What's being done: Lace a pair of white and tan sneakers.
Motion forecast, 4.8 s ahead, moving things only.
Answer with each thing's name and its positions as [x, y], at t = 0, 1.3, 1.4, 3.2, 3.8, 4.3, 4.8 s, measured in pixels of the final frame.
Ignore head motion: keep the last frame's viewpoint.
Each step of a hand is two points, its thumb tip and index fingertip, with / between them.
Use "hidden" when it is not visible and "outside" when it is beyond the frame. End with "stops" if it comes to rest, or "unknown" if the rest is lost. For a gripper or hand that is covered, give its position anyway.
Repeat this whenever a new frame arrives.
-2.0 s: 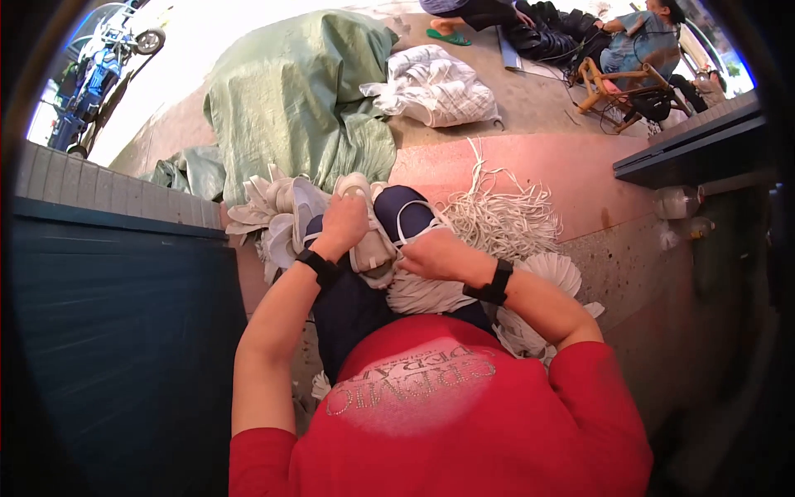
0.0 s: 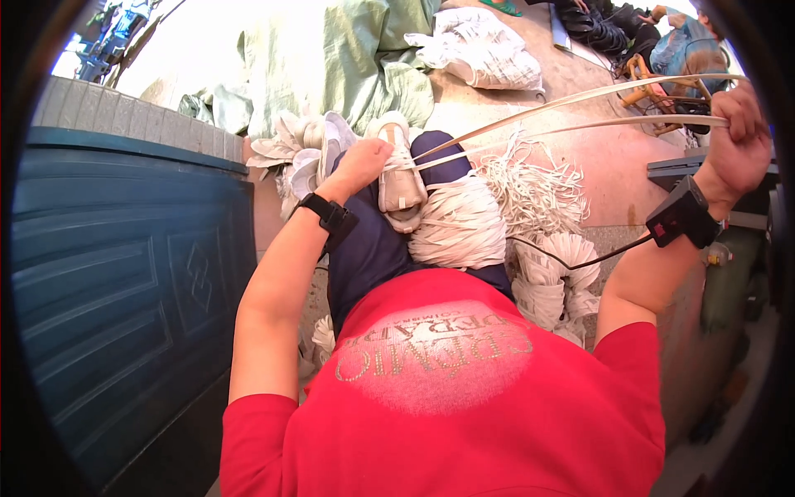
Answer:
white shoelace: [547, 122] [386, 176] [386, 176] [401, 174] [401, 174] [398, 166] [395, 168]
left hand: [384, 144]/[378, 150] [362, 184]/[365, 171] [367, 184]/[371, 171] [384, 186]/[388, 180] [381, 181]/[379, 187] [389, 176]/[381, 176] [391, 176]/[385, 171]

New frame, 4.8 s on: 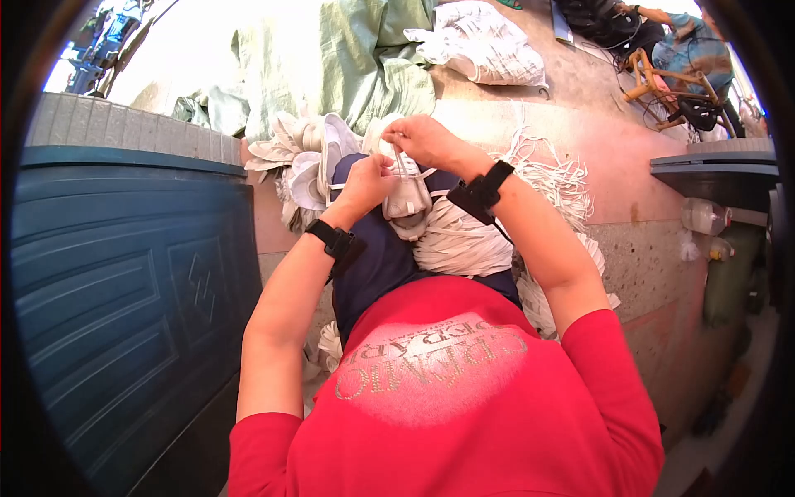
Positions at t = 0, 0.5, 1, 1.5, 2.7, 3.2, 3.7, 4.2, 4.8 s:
white shoelace: [402, 168] [403, 165] [401, 167] [406, 180] [400, 174] [397, 176] [397, 173] [397, 175] [421, 151]
left hand: [398, 176]/[391, 170] [400, 172]/[395, 171] [386, 161]/[384, 167] [145, 209]/[147, 214] [374, 187]/[368, 191] [384, 200]/[372, 190] [372, 197]/[370, 191] [376, 194]/[371, 187] [415, 147]/[413, 134]
right hand: [388, 139]/[388, 141] [420, 181]/[410, 161] [424, 176]/[415, 165] [652, 203]/[651, 199] [431, 174]/[427, 171] [428, 178]/[425, 176] [419, 188]/[423, 182] [424, 180]/[425, 176] [420, 189]/[418, 187]

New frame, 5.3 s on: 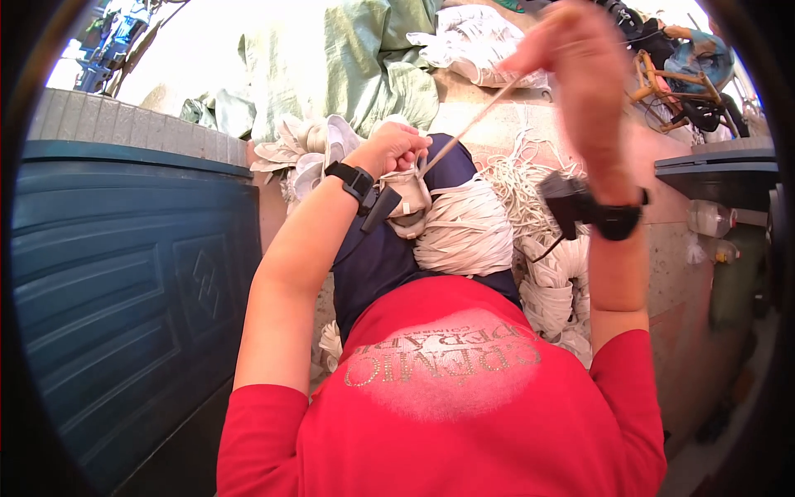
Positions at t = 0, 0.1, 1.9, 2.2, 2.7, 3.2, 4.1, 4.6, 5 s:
white shoelace: [453, 139] [507, 137] [478, 130] [402, 160] [418, 179] [410, 176] stops
left hand: [428, 142]/[423, 137] [430, 154]/[427, 148] [420, 174]/[425, 158] [339, 106]/[353, 113] [280, 148]/[284, 151] [353, 145]/[359, 153] [377, 181]/[377, 197] [375, 190]/[372, 192] [377, 186]/[375, 186]

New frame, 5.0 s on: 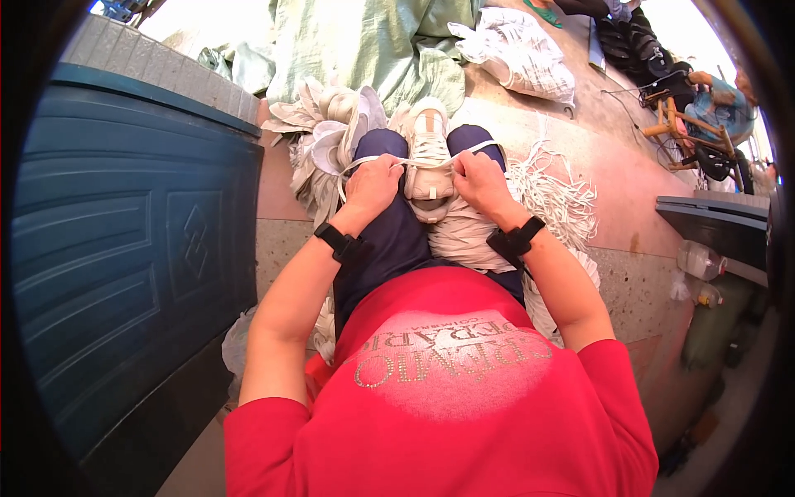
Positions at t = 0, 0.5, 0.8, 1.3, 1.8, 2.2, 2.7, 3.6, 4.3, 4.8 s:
white shoelace: [429, 163] [428, 164] [429, 165] [430, 161] [434, 162] [437, 155] [445, 140] [475, 169] [434, 165] [413, 167]
left hand: [399, 166]/[395, 167] [401, 166]/[397, 168] [401, 166]/[396, 169] [410, 168]/[400, 167] [418, 174]/[415, 167] [429, 158]/[421, 162] [435, 140]/[431, 139] [407, 164]/[403, 159] [402, 165]/[400, 161] [384, 169]/[383, 168]
right hand: [460, 175]/[461, 171] [460, 174]/[461, 172] [460, 175]/[462, 174] [458, 174]/[461, 173] [456, 173]/[460, 172] [450, 181]/[451, 179] [442, 181]/[442, 179] [594, 93]/[583, 94] [413, 184]/[415, 183] [433, 172]/[445, 185]

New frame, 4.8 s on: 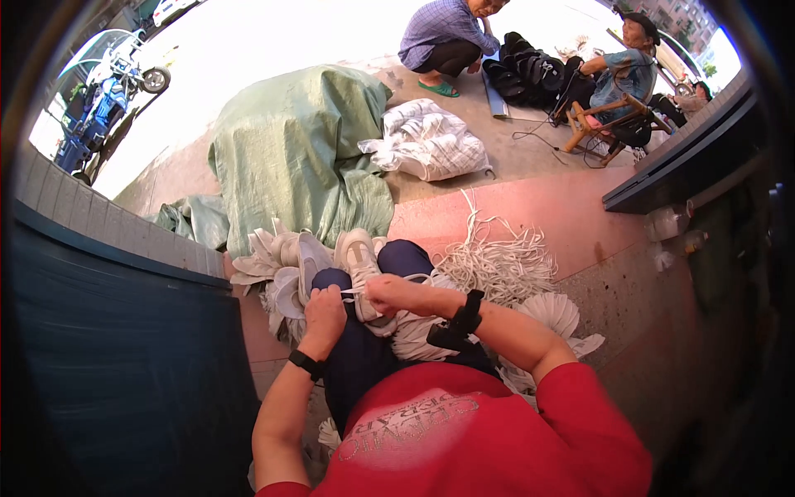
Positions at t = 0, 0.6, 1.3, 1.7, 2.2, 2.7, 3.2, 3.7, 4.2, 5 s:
white shoelace: [355, 292] [378, 265] [368, 284] [371, 281] [371, 280] [371, 281] [375, 279] [376, 281] [374, 280] [372, 275]
left hand: [336, 299]/[335, 298] [356, 274]/[354, 273] [243, 255]/[247, 256] [341, 295]/[344, 301] [347, 303]/[347, 305] [345, 302]/[344, 303] [351, 297]/[351, 300] [364, 302]/[355, 301] [367, 304]/[366, 300] [368, 277]/[366, 278]
right hand: [367, 294]/[380, 301] [445, 168]/[438, 203] [445, 203]/[441, 211] [403, 280]/[406, 281] [400, 279]/[401, 277] [395, 281]/[392, 276] [395, 279]/[393, 275] [393, 290]/[396, 281] [397, 291]/[395, 289] [375, 270]/[376, 270]

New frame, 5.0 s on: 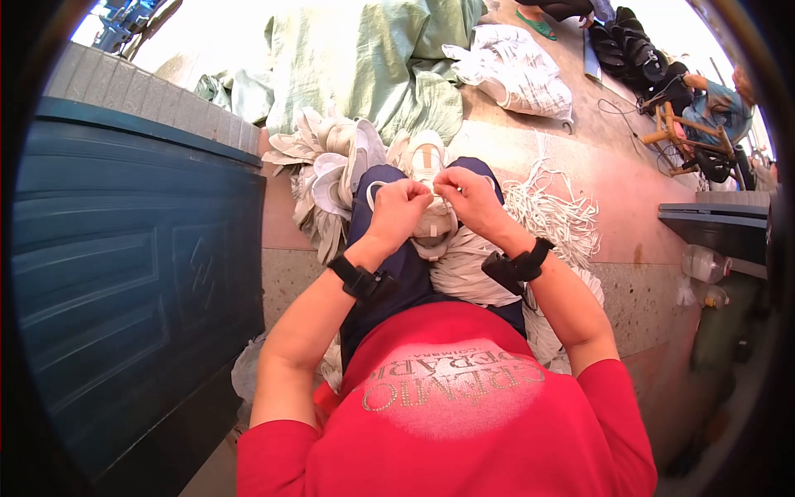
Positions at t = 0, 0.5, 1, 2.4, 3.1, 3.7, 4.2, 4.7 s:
white and tan sneaker upper: [430, 194] [411, 249] [411, 249] [411, 249] [411, 249] [411, 249] [411, 249] hidden
white and tan sneaker upper: [366, 147] [367, 144] [337, 146] [428, 203] [421, 193] stops
left hand: [431, 194]/[428, 195] [370, 146]/[358, 137] [317, 170]/[312, 158] [396, 212]/[386, 216] [403, 220]/[393, 223] [407, 214]/[397, 214] stops
right hand: [442, 189]/[442, 190] [474, 158]/[473, 153] [447, 190]/[443, 183] [467, 214]/[457, 207] [430, 232]/[444, 210] [437, 223]/[444, 208] [443, 231]/[444, 211] [485, 218]/[485, 211]

